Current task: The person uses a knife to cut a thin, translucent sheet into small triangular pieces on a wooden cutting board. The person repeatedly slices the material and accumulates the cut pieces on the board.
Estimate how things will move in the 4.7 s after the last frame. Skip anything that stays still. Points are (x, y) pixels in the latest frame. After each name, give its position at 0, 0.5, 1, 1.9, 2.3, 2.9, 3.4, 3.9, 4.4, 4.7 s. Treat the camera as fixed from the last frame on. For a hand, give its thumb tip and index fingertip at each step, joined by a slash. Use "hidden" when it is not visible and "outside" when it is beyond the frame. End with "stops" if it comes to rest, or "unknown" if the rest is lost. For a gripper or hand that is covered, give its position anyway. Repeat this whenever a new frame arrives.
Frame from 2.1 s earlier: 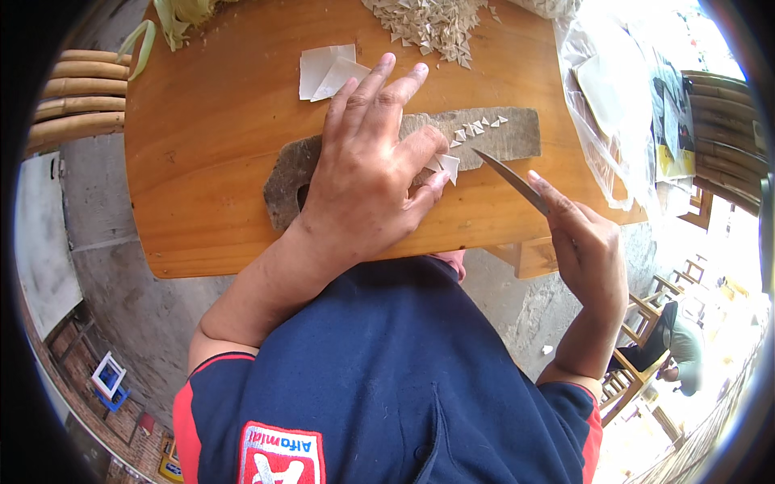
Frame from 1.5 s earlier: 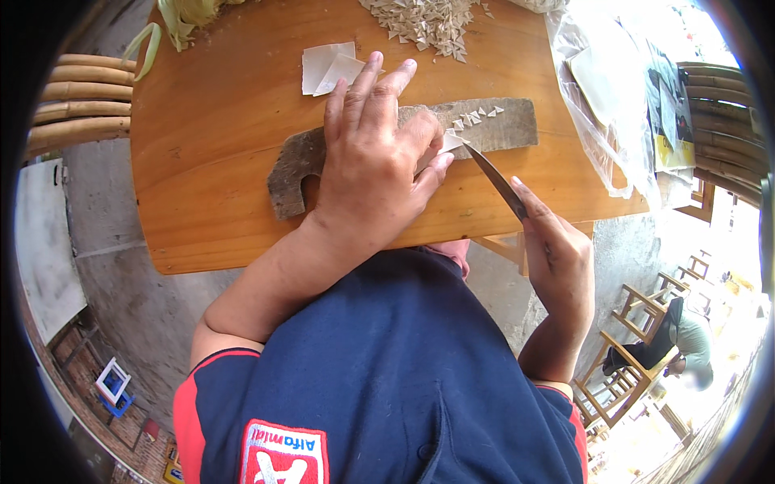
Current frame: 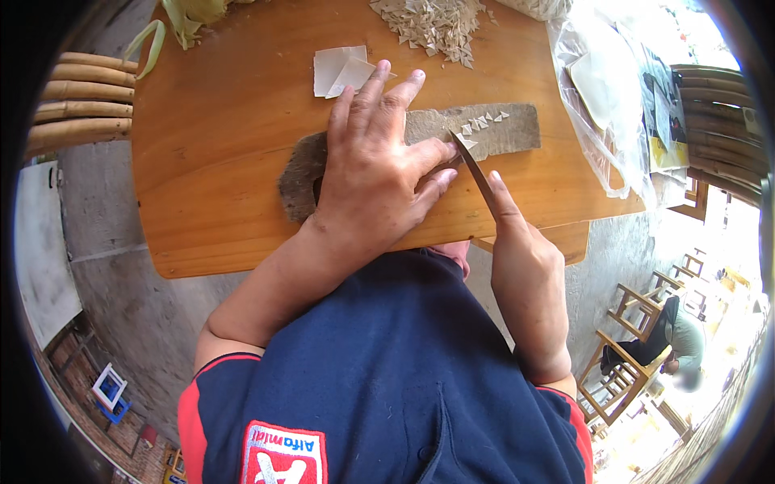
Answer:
kitchen knife: (482, 183) (495, 191) (498, 183) (474, 188) (493, 196) (499, 187) (499, 179) (500, 188) (494, 198) (495, 190)
left hand: (437, 170)/(441, 153) (438, 159)/(440, 143) (429, 158)/(443, 143) (427, 155)/(437, 145) (429, 148)/(436, 135) (429, 158)/(446, 140) (430, 162)/(444, 148) (431, 161)/(443, 150) (423, 157)/(429, 143) (425, 158)/(432, 145)
right hand: (505, 234)/(491, 176) (520, 234)/(509, 189) (524, 222)/(510, 173) (479, 242)/(489, 179) (507, 243)/(505, 192) (519, 229)/(507, 180) (534, 216)/(508, 167) (532, 224)/(511, 178) (524, 230)/(508, 187) (525, 230)/(508, 184)

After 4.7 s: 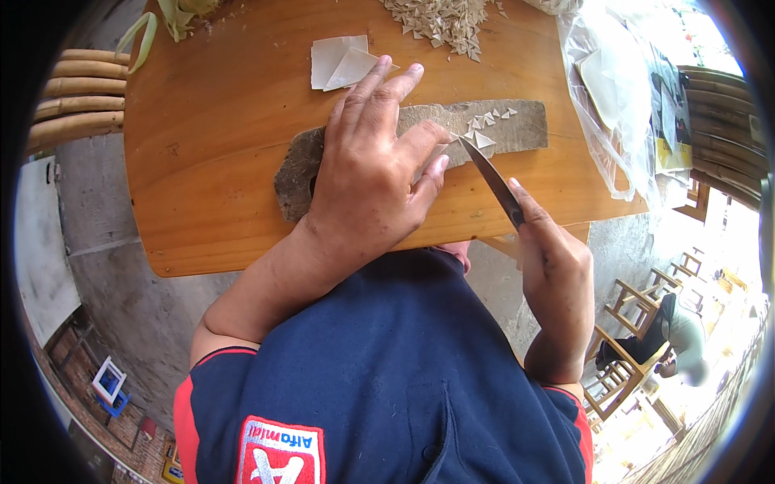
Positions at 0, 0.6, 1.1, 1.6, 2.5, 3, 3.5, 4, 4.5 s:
kitchen knife: (500, 189) (486, 186) (478, 184) (519, 199) (507, 199) (500, 199) (515, 202) (525, 182) (526, 184)
left hand: (429, 154)/(437, 142) (431, 157)/(443, 142) (427, 156)/(439, 143) (461, 167)/(475, 140) (457, 175)/(474, 153) (458, 176)/(473, 156) (455, 173)/(471, 150) (452, 180)/(480, 154) (450, 180)/(476, 157)
right hand: (530, 231)/(514, 183) (511, 232)/(498, 179) (477, 240)/(496, 176) (534, 247)/(528, 204) (524, 244)/(521, 194) (507, 249)/(520, 187) (523, 253)/(527, 199) (555, 217)/(536, 173) (565, 226)/(539, 173)

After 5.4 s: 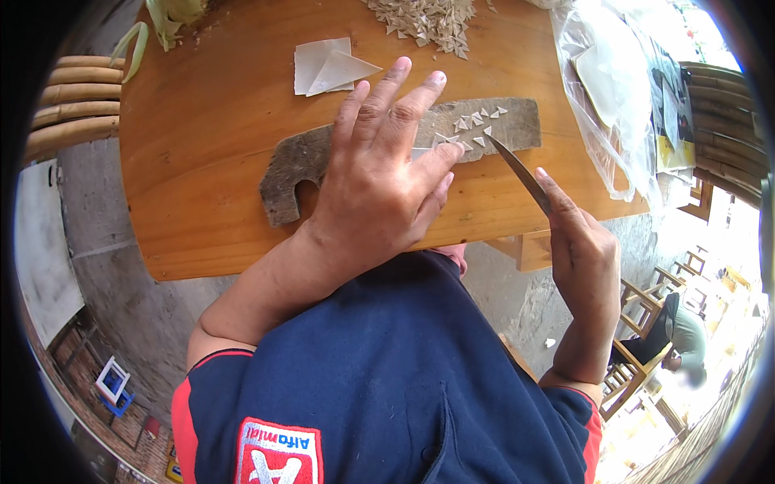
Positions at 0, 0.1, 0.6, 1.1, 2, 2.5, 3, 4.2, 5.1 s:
kitchen knife: (529, 183) (521, 188) (491, 192) (495, 197) (521, 197) (536, 168) (523, 178) (528, 96) (502, 122)
left hand: (435, 175)/(449, 155) (435, 175)/(451, 153) (439, 179)/(454, 155) (440, 180)/(454, 157) (464, 172)/(476, 136) (466, 175)/(484, 137) (454, 153)/(473, 118) (423, 152)/(433, 90) (404, 152)/(434, 64)
right hand: (557, 221)/(540, 174) (555, 225)/(537, 177) (515, 244)/(507, 185) (521, 248)/(508, 191) (541, 240)/(533, 194) (557, 209)/(546, 165) (549, 207)/(533, 170) (558, 101)/(558, 96) (537, 116)/(539, 112)

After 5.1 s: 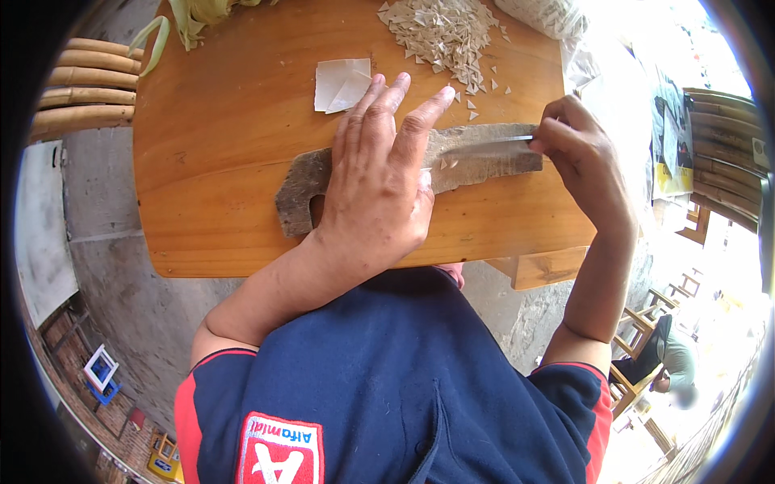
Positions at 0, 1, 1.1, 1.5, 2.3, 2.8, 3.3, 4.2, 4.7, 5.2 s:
kitchen knife: (506, 148) (544, 127) (552, 97) (558, 121) (526, 203) (487, 187) (472, 186) (470, 187) (474, 200) (494, 201)
triangular translucent sheet piece: (425, 178) (422, 179) (424, 178) (409, 182) (438, 149) (434, 156) (440, 157) (440, 158) (439, 160) (445, 152)
left hand: (412, 172)/(448, 93) (412, 175)/(442, 87) (412, 174)/(443, 86) (407, 187)/(424, 129) (427, 152)/(413, 142) (414, 182)/(422, 149) (414, 193)/(425, 159) (413, 199)/(424, 164) (411, 197)/(419, 164) (427, 196)/(442, 151)
right hand: (540, 144)/(542, 140) (579, 126)/(581, 122) (580, 112)/(579, 108) (574, 146)/(574, 149) (529, 220)/(527, 235) (500, 210)/(501, 203) (490, 209)/(490, 204) (495, 226)/(492, 202) (498, 244)/(494, 213) (506, 239)/(501, 197)

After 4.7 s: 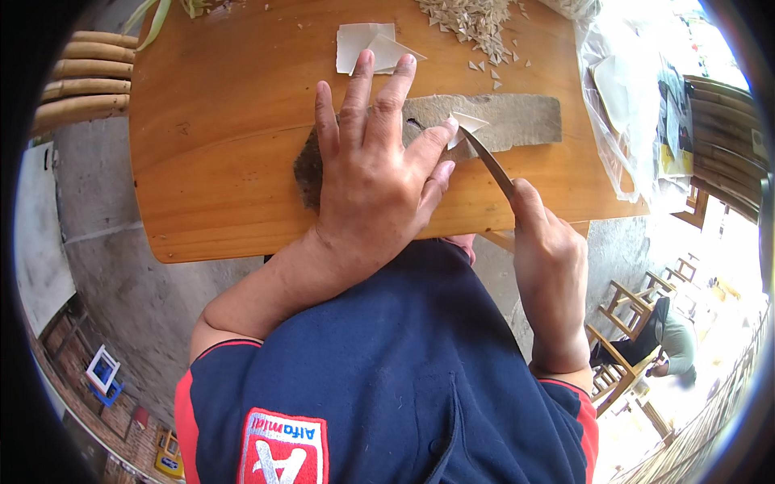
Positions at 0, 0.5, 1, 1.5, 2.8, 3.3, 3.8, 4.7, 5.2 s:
kitchen knife: (496, 171) (516, 172) (502, 152) (496, 152) (518, 158) (517, 157) (508, 143) (524, 164) (507, 163)
triangular translucent sheet piece: (464, 128) (470, 121) (472, 118) (475, 116) (477, 122) hidden hidden (479, 119) (478, 120)
left hand: (434, 166)/(444, 131) (450, 165)/(468, 119) unknown
right hand: (520, 215)/(517, 184) (528, 211)/(525, 168) (518, 205)/(509, 131) (522, 222)/(503, 147) (547, 204)/(524, 146) (545, 202)/(523, 145) (556, 209)/(520, 139) (539, 209)/(532, 147) (520, 213)/(518, 144)

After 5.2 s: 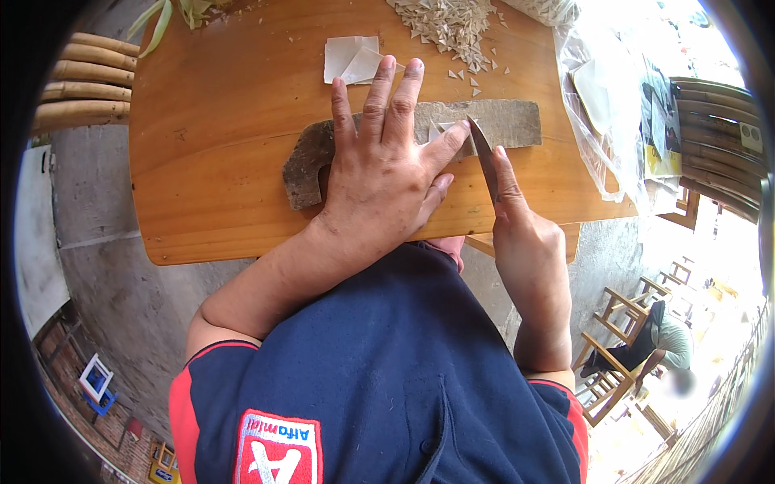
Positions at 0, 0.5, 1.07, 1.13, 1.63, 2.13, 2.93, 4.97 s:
kitchen knife: (488, 167) (488, 169) (489, 184) (483, 187) (499, 174) (487, 174) (495, 171) (490, 164)
right hand: (503, 216)/(497, 148) (487, 219)/(501, 151) (504, 232)/(497, 170) (502, 233)/(493, 171) (520, 216)/(507, 157) (504, 216)/(494, 156) (517, 209)/(501, 156) (513, 201)/(498, 145)

